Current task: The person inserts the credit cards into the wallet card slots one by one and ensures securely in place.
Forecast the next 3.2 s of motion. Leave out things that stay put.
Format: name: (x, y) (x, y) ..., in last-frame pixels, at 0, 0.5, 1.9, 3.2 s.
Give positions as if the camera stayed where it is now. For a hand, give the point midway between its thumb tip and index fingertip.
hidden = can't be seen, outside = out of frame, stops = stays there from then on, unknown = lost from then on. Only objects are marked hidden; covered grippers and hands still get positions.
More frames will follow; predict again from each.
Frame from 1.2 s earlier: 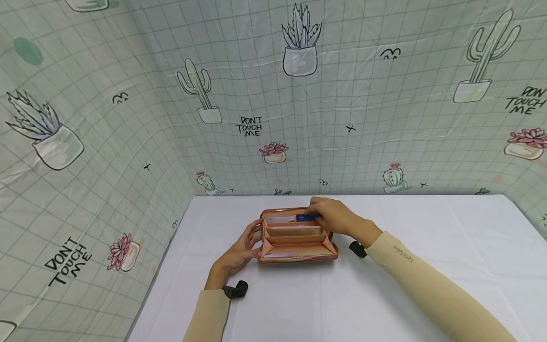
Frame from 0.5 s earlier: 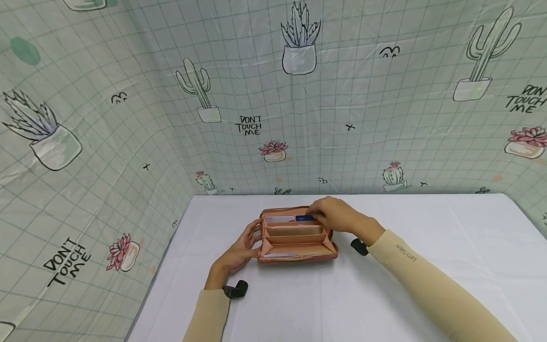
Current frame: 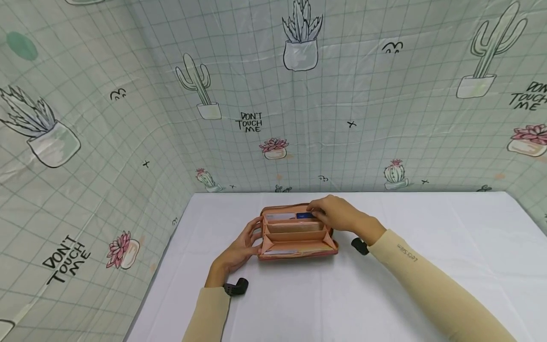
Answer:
pink zip wallet: (298, 232) (298, 232) (291, 233) (278, 239)
left hand: (269, 229) (268, 229) (261, 228) (248, 230)
right hand: (311, 212) (312, 212) (373, 216) (416, 226)

